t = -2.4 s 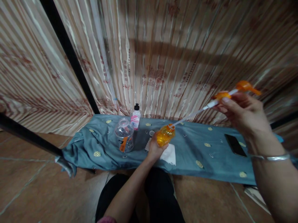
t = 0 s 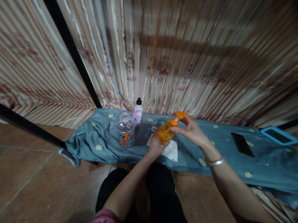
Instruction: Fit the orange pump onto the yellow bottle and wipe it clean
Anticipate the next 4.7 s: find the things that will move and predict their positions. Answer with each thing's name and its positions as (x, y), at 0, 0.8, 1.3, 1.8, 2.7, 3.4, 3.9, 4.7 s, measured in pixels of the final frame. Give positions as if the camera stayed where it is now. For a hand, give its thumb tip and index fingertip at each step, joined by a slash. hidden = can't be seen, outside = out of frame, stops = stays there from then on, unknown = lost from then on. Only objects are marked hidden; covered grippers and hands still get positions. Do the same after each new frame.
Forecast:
orange pump dispenser: (178, 118) (178, 118) (178, 118) (177, 117) (175, 117) (179, 119) (186, 120) (186, 117)
yellow bottle: (166, 132) (165, 132) (166, 132) (166, 131) (166, 133) (169, 133) (170, 134) (172, 137)
white tissue: (170, 151) (170, 151) (170, 151) (170, 151) (178, 148) (182, 131) (176, 141) (180, 137)
right hand: (170, 127)/(172, 119) (172, 124)/(171, 118) (169, 128)/(171, 118) (169, 124)/(170, 119) (181, 140)/(180, 141) (182, 123)/(172, 120) (178, 132)/(182, 122) (174, 126)/(176, 125)

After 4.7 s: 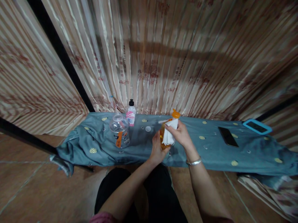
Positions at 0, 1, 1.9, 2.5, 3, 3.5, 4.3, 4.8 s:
orange pump dispenser: (176, 115) (185, 121) (178, 119) (178, 123) (176, 116) (152, 104) (168, 110) (187, 103)
yellow bottle: (164, 134) (168, 139) (164, 137) (168, 137) (167, 134) (149, 122) (160, 126) (174, 120)
white tissue: (169, 132) (175, 135) (170, 134) (172, 143) (174, 148) (176, 146) (157, 153) (156, 150)
left hand: (169, 148)/(162, 131) (173, 150)/(165, 134) (172, 150)/(165, 135) (172, 150)/(165, 135) (172, 145)/(164, 134) (157, 131)/(148, 124) (164, 137)/(158, 126) (163, 135)/(155, 123)
right hand: (165, 124)/(166, 123) (171, 128)/(173, 127) (168, 126)/(170, 126) unknown

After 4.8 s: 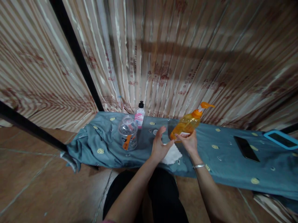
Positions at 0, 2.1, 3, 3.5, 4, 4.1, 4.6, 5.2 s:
small bottle with pink label: (139, 118) (139, 116) (160, 143) stops
black bottle cap: (141, 105) (140, 105) (167, 132) (166, 133) stops
left hand: (174, 142)/(165, 127) (156, 152)/(155, 140) (154, 155)/(150, 138) (165, 150)/(157, 135) (164, 150)/(158, 137) stops
right hand: (183, 130)/(186, 127) (138, 109)/(139, 107) (161, 139)/(161, 136) (162, 135)/(164, 129) (159, 137)/(163, 129) (159, 137)/(166, 132) (163, 138)/(166, 134) (163, 139)/(166, 130)

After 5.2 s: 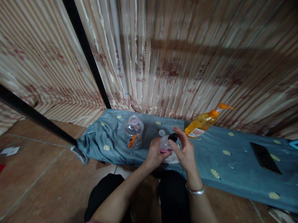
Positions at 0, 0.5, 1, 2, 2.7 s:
black bottle cap: (173, 138) (173, 138) (172, 139) (189, 149) (188, 150)
left hand: (171, 152)/(165, 139) (171, 153)/(165, 140) (171, 153)/(165, 140) (168, 155)/(162, 137) (140, 136)/(120, 123)
right hand: (169, 140)/(174, 132) (168, 140)/(174, 135) (168, 140)/(174, 137) (185, 147)/(191, 142) unknown

